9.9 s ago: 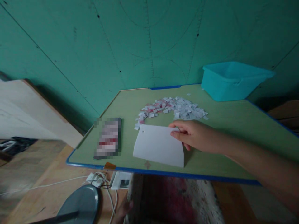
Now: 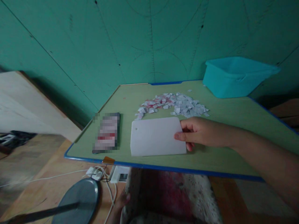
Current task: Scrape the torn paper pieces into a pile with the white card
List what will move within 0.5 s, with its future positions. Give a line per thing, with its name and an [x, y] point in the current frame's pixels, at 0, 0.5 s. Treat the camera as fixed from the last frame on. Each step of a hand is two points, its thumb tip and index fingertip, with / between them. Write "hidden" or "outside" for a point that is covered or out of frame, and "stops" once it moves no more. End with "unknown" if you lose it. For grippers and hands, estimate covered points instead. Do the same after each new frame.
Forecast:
white plastic card: [158, 136] [158, 145]

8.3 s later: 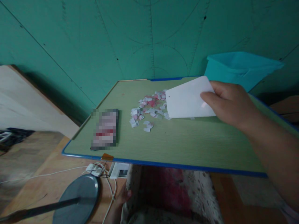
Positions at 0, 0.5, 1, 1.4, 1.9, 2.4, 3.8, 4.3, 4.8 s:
white plastic card: [191, 99] [182, 103] [183, 105] [177, 108] [179, 109] [177, 109] [172, 118] [177, 95] [180, 114]
torn paper pieces: [155, 106] [150, 107] [149, 106] [145, 108] [146, 108] [145, 108] [157, 100] [147, 112] [147, 112]
left hand: [130, 187]/[132, 185] [132, 186]/[133, 183] [132, 186]/[132, 186] [132, 186]/[132, 184] [132, 186]/[133, 181] [131, 186]/[131, 183] [131, 191]/[131, 181] [132, 189]/[129, 179] [130, 188]/[130, 182]
right hand: [203, 94]/[203, 99] [193, 99]/[192, 104] [193, 99]/[193, 105] [186, 103]/[185, 108] [188, 102]/[185, 108] [187, 102]/[181, 106] [182, 111]/[181, 116] [190, 103]/[188, 99] [194, 116]/[194, 115]

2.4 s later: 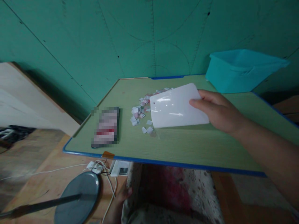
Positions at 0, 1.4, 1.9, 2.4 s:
white plastic card: [178, 108] [173, 116] [179, 93] [181, 113]
torn paper pieces: [145, 106] [158, 98] [147, 111] [147, 111]
right hand: [189, 101]/[182, 105] [184, 109]/[182, 114] [191, 101]/[190, 97] [195, 114]/[195, 114]

